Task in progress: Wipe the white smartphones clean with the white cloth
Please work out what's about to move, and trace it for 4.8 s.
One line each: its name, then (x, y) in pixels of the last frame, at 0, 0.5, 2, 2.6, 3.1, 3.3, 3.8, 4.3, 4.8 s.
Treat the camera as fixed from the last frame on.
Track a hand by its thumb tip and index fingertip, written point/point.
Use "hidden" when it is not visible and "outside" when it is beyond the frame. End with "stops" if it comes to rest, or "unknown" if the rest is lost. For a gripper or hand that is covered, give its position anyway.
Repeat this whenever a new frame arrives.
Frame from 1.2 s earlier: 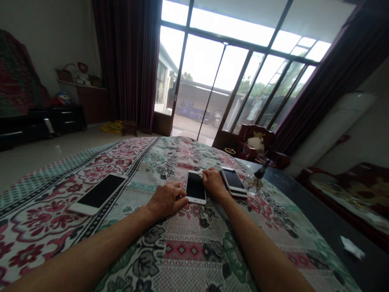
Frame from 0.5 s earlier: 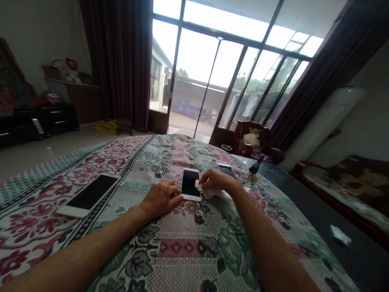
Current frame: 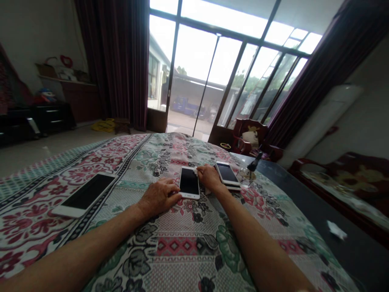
white smartphone: (190, 182) (189, 182) (185, 177) stops
white cloth: (199, 173) (205, 191) (185, 173) (184, 190) (178, 190) (183, 190) stops
left hand: (181, 195)/(179, 195) (181, 195)/(178, 195) (179, 189)/(176, 190) (177, 189)/(176, 191) (171, 186)/(176, 191) (172, 187)/(177, 190) (172, 186)/(177, 189) (172, 186)/(179, 186) (172, 186)/(178, 185)
right hand: (199, 171)/(196, 173) (202, 188)/(197, 188) (187, 173)/(182, 173) (193, 194)/(185, 196) (183, 193)/(175, 195) (192, 191)/(185, 194) (189, 190)/(182, 193) (188, 191)/(180, 193) (192, 190)/(183, 192)

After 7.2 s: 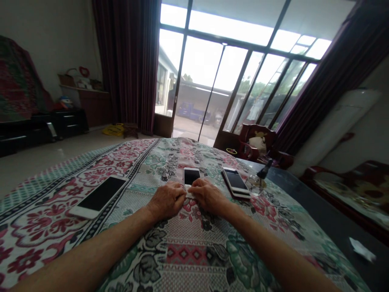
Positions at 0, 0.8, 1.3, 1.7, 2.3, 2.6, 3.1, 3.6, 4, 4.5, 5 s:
white cloth: (189, 190) (188, 169) (191, 186) (191, 187) (192, 170) (192, 172) (196, 184) (189, 190) (192, 187) (189, 185) (196, 180)
right hand: (194, 194)/(189, 197) (190, 169)/(186, 172) (198, 188)/(188, 187) (199, 189)/(189, 190) (196, 169)/(189, 168) (198, 173)/(189, 171) (200, 187)/(193, 185) (193, 192)/(187, 194) (197, 189)/(189, 190) (190, 186)/(187, 189) (197, 184)/(194, 185)

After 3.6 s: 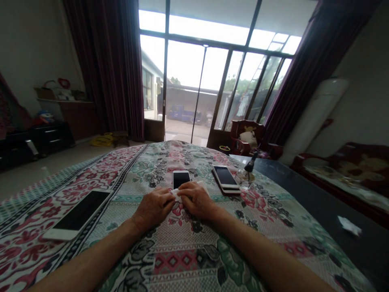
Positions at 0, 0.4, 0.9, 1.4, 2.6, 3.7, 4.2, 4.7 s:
white smartphone: (182, 182) (181, 183) (181, 182) (180, 185) (180, 186) (181, 185) (180, 185) (174, 186)
white cloth: (177, 194) (181, 190) (178, 188) (185, 182) (190, 180) (181, 181) (181, 182) (178, 181)
left hand: (175, 199)/(175, 203) (174, 199)/(174, 204) (175, 201)/(172, 207) (174, 200)/(173, 206) (174, 200)/(172, 207) (173, 198)/(176, 198) (172, 196)/(172, 198) (175, 199)/(168, 184)
right hand: (182, 195)/(176, 197) (186, 191)/(179, 193) (179, 189)/(177, 193) (186, 186)/(184, 187) (175, 182)/(173, 182) (185, 182)/(180, 181) (186, 183)/(181, 182) (183, 181)/(177, 182)

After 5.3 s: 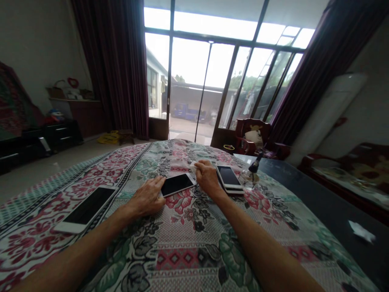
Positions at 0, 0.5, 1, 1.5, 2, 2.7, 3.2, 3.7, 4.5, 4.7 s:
white cloth: (194, 168) (184, 180) (174, 191) (191, 183) (184, 185) (184, 185) (192, 185) (185, 182) (190, 189) (191, 190)
right hand: (198, 169)/(191, 166) (187, 180)/(185, 185) (175, 193)/(167, 194) (196, 186)/(192, 188) (172, 194)/(165, 196) (180, 189)/(175, 191) (174, 190)/(168, 192) (171, 189)/(162, 191) (170, 194)/(161, 194) (169, 196)/(161, 195)

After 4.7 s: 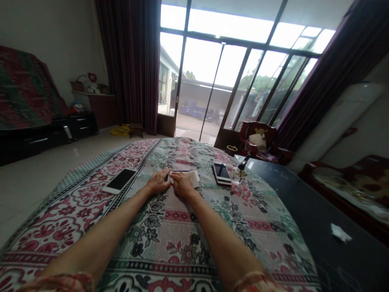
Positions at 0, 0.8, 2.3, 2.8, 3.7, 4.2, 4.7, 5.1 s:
white cloth: (191, 178) (191, 181) (201, 181) (197, 178) (192, 175) (194, 169) (198, 170) (190, 162)
left hand: (169, 182)/(172, 169) (169, 183)/(172, 170) (180, 184)/(182, 171) (183, 185)/(188, 171) (177, 172)/(178, 159) (177, 173)/(180, 160) stops
right hand: (174, 180)/(168, 179) (174, 182)/(169, 177) (188, 179)/(183, 176) (193, 175)/(188, 172) (192, 163)/(188, 161) (193, 161)/(189, 159) (197, 161)/(193, 159) (192, 162)/(188, 158)

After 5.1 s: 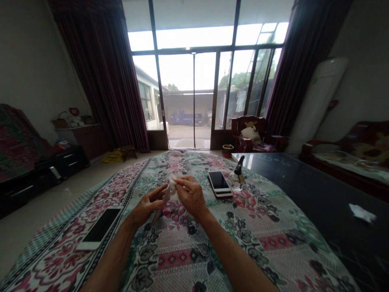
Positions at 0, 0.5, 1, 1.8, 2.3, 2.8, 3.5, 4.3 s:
white smartphone: (164, 200) (165, 199) (172, 195) (162, 195) (158, 197) (159, 194) (159, 185) (210, 186)
white cloth: (174, 187) (175, 189) (182, 186) (182, 205) (178, 261) stops
left hand: (165, 202)/(169, 184) (165, 202)/(168, 185) (169, 205)/(171, 186) (163, 197)/(162, 183) (160, 190)/(160, 182) (161, 185)/(161, 185) (157, 186)/(158, 186) (208, 196)/(207, 182)
right hand: (178, 184)/(172, 181) (178, 184)/(173, 182) (183, 183)/(178, 181) (175, 195)/(169, 196) (168, 202)/(170, 212) (157, 215)/(162, 210) (168, 203)/(165, 206) (220, 193)/(217, 197)

